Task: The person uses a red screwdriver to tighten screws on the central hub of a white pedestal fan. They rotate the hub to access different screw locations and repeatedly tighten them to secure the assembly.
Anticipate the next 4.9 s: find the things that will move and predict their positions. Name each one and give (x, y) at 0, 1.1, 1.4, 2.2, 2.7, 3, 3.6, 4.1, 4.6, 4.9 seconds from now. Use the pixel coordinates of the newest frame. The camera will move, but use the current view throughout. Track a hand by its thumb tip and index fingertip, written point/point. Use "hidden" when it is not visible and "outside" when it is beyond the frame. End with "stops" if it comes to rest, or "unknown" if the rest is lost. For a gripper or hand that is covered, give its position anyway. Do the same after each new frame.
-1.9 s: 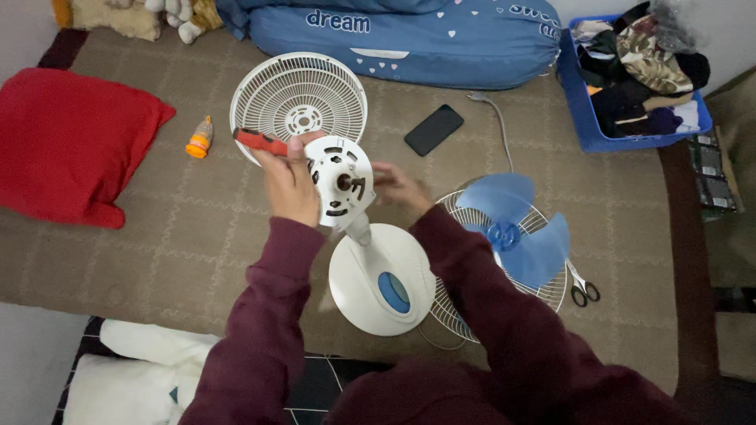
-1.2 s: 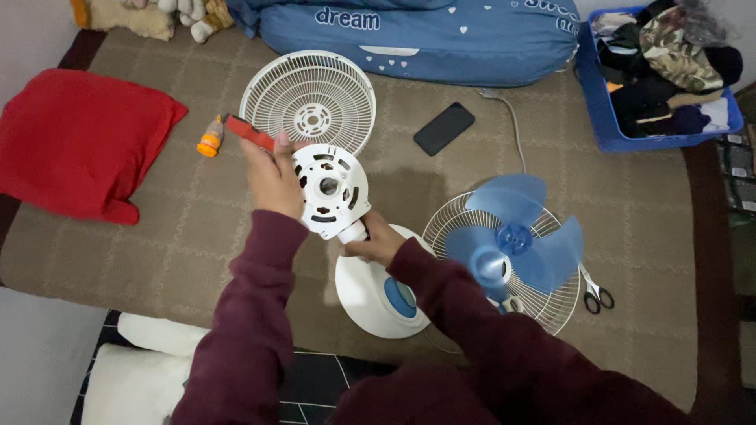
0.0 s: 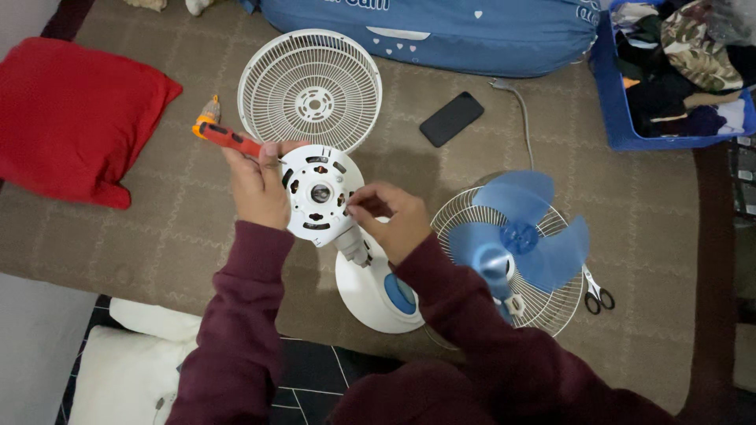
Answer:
white pedestal fan body with motor hub: (326, 213) (326, 212) (327, 211) (323, 215) (324, 217) (321, 197) (332, 195) (336, 189) (344, 188) (347, 207)
red screwdriver: (234, 141) (237, 136) (239, 131) (230, 141) (203, 170) (252, 192) (272, 200) (277, 193) (270, 189) (259, 208)
left hand: (269, 141)/(258, 140) (271, 141)/(250, 124) (272, 137)/(258, 125) (264, 143)/(256, 138) (224, 159)/(231, 151) (284, 179)/(262, 169) (320, 203)/(282, 186) (324, 200)/(289, 187) (330, 203)/(281, 182) (331, 221)/(273, 199)
right hand: (352, 213)/(353, 200) (362, 207)/(361, 197) (372, 206)/(371, 194) (358, 198)/(368, 185) (364, 196)/(371, 181) (366, 188)/(371, 171) (426, 201)/(408, 205) (358, 232)/(356, 222) (357, 244)/(353, 194) (352, 248)/(344, 209)

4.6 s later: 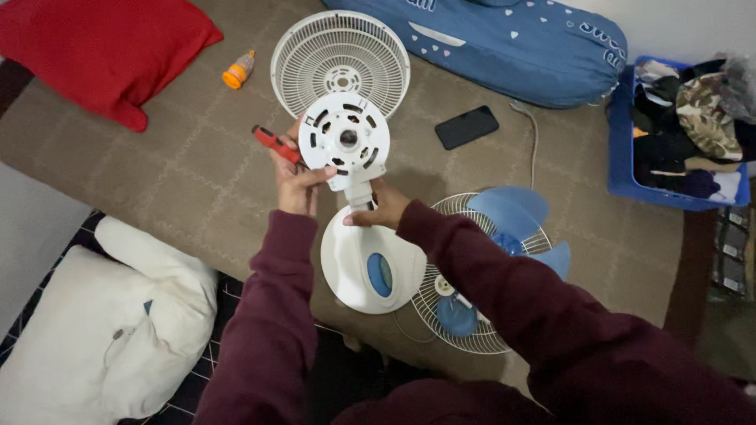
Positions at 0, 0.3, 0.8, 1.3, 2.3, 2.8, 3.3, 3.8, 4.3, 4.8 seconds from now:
white pedestal fan body with motor hub: (348, 164) (347, 183) (332, 172) (321, 174) (311, 172) (310, 171) (317, 168) stops
red screwdriver: (279, 145) (264, 160) (248, 137) (252, 152) (248, 171) stops
left hand: (332, 173)/(291, 143) (329, 190)/(279, 155) (309, 175)/(264, 124) (291, 162)/(267, 144) (310, 177)/(255, 157) (295, 174)/(263, 165) (301, 172)/(266, 162) stops
right hand: (348, 222)/(356, 175) (342, 224)/(344, 187) (331, 219)/(334, 177) (330, 227)/(331, 180) (343, 198)/(341, 129) (315, 202)/(346, 131) (323, 208)/(351, 129) (385, 156)/(368, 137) (352, 172)/(347, 166) (332, 170)/(325, 161)

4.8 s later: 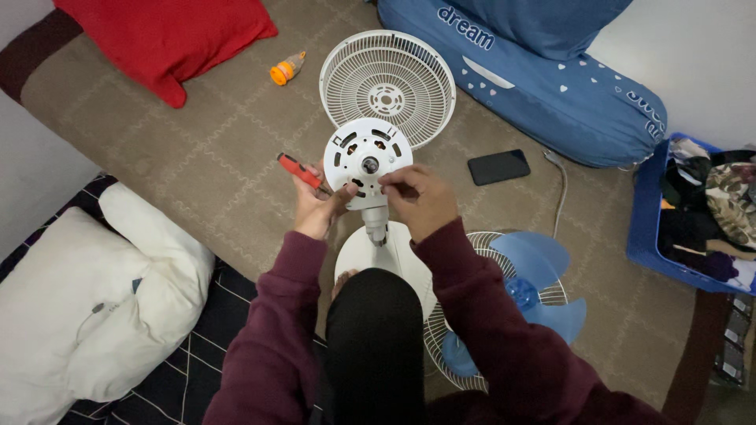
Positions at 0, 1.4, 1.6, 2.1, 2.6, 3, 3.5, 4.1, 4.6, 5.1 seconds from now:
white pedestal fan body with motor hub: (370, 185) (369, 182) (369, 182) (370, 179) (369, 176) (370, 177) (371, 177) (374, 161) (370, 178) (371, 180)
red screwdriver: (301, 172) (304, 172) (304, 170) (304, 168) (303, 166) (305, 169) (306, 170) (343, 165) (391, 158) (380, 173)
left hand: (352, 189)/(316, 170) (354, 185)/(317, 169) (354, 182)/(317, 163) (353, 179)/(319, 163) (350, 181)/(319, 167) (352, 180)/(320, 165) (352, 182)/(321, 169) (337, 176)/(309, 158) (355, 181)/(315, 152) (355, 180)/(318, 154)
right hand: (388, 190)/(384, 180) (377, 178)/(391, 167) (372, 183)/(393, 170) (375, 178)/(384, 174) (375, 177)/(386, 175) (378, 178)/(386, 173) (381, 176)/(386, 172) (290, 173)/(293, 160) (400, 165)/(381, 142) (390, 176)/(370, 162)

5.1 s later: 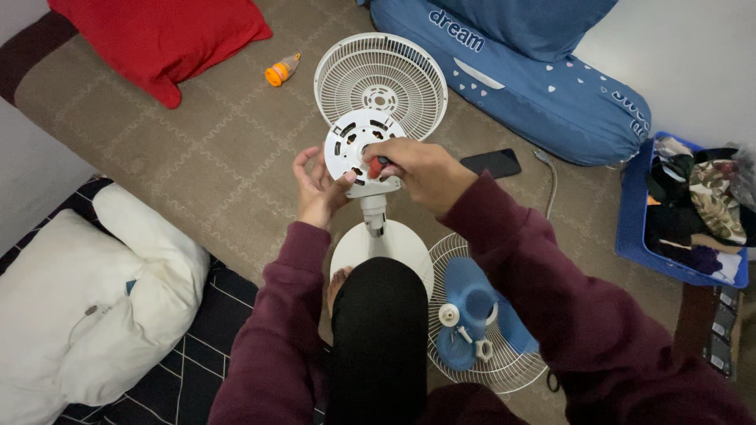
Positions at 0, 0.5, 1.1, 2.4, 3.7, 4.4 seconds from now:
red screwdriver: (377, 165) (377, 168) (398, 153) hidden hidden hidden
left hand: (352, 175)/(315, 150) (352, 175)/(317, 150) (352, 174)/(316, 150) (350, 178)/(325, 137) (377, 202)/(357, 104) (362, 156)/(353, 113)
right hand: (386, 168)/(367, 154) (389, 171)/(369, 157) (404, 166)/(400, 141) (380, 185)/(384, 174) (412, 188)/(416, 184) (416, 194)/(414, 194)

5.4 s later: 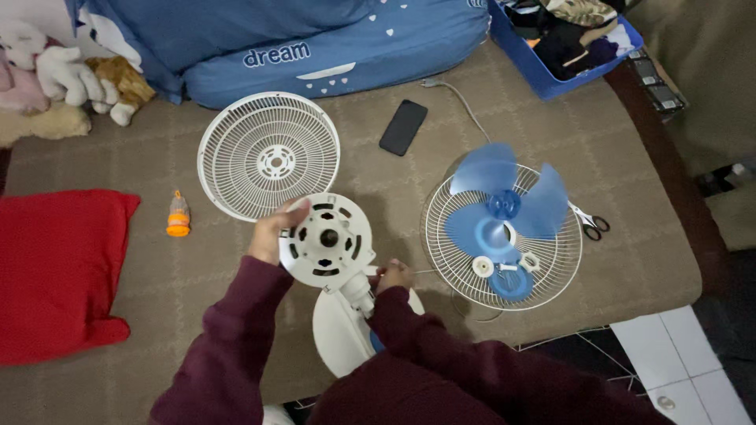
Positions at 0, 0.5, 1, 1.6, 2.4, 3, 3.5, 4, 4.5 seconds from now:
white pedestal fan body with motor hub: (334, 257) (342, 277) (330, 283) (328, 264) (323, 259) (326, 256) (323, 257) (319, 262) (315, 264)
red screwdriver: (383, 272) hidden hidden (340, 185) (328, 177) (329, 176) (332, 175) (347, 172) hidden
left hand: (303, 207)/(317, 198) (324, 261)/(327, 221) (307, 271)/(311, 228) (304, 231)/(305, 201) (335, 294)/(277, 197) (327, 295)/(294, 192) (335, 288)/(268, 204) (327, 286)/(302, 217) (323, 291)/(264, 209)
right hand: (395, 255)/(391, 256) (394, 265)/(379, 260) (350, 267)/(332, 253) (357, 176)/(352, 173) (338, 159)/(335, 160) (339, 162)/(336, 163) (341, 162)/(338, 159) (340, 163)/(339, 160) (361, 191)/(360, 184)

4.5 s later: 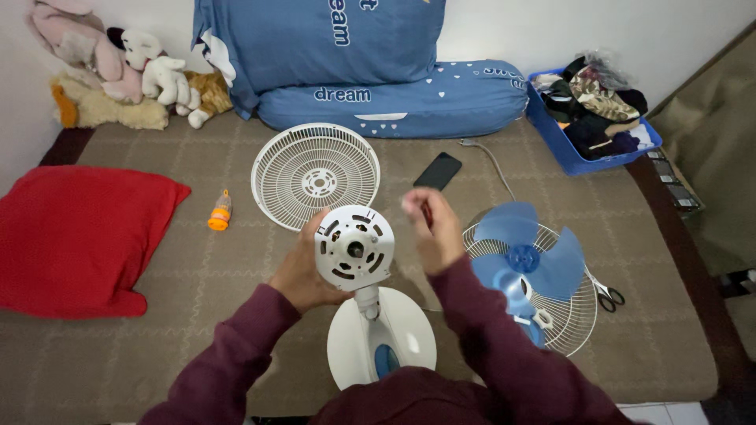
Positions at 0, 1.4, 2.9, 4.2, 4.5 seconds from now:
right hand: (408, 209)/(408, 203) (354, 267)/(376, 266) (376, 264)/(374, 256) (365, 273)/(358, 263) (368, 272)/(362, 262)

